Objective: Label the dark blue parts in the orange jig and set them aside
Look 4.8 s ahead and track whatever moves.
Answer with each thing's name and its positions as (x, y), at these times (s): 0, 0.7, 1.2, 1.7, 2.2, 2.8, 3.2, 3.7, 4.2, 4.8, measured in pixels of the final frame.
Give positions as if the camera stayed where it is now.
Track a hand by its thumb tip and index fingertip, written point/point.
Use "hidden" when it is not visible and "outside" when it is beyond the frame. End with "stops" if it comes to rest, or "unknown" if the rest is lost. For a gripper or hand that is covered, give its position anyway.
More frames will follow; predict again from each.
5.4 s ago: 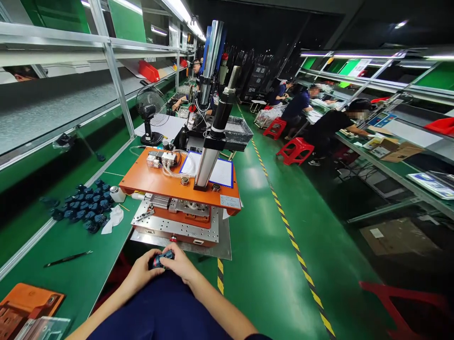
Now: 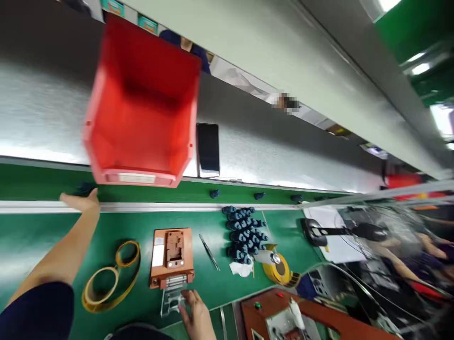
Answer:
dark blue plastic part: (86, 190) (79, 194) (75, 196) stops
dark blue plastic part: (214, 194) (216, 194) (186, 230) (180, 304) (180, 255) stops
black tweezers: (209, 252) (209, 252) (209, 252) (209, 252) (209, 252) (209, 252) (210, 253) (215, 249) (185, 251) (185, 241)
clear hinged jig lid: (174, 300) (173, 301) (173, 301) (173, 301) (173, 301) (181, 298) (178, 263) stops
yellow label roll: (110, 280) (110, 280) (110, 280) (110, 280) (110, 280) (110, 280) (110, 280) (114, 277) (124, 284) (127, 280)
left hand: (96, 184)/(81, 182) (224, 190)/(222, 188) (189, 218)/(196, 224) (183, 286)/(191, 290) (176, 318)/(173, 317) (170, 308)/(175, 292) (176, 266)/(176, 264) (149, 257)/(148, 251) (146, 262)/(142, 263) (151, 249)/(146, 247)

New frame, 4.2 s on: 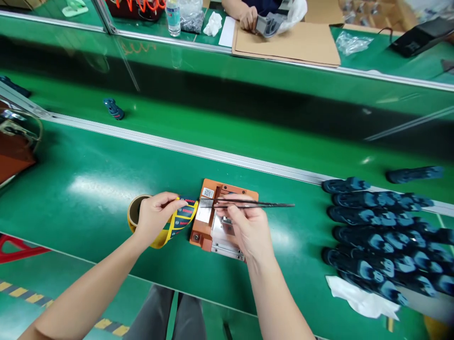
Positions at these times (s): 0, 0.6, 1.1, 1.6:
black tweezers: (248, 205) (249, 190) (279, 201) (275, 201)
yellow label roll: (157, 219) (159, 214) (163, 208) (163, 208)
left hand: (184, 202)/(180, 202) (192, 190)/(187, 188) (206, 207)/(201, 194) (229, 258)/(235, 240)
right hand: (229, 204)/(227, 197) (228, 193)/(228, 193) (259, 205)/(257, 205) (257, 205)/(255, 205)

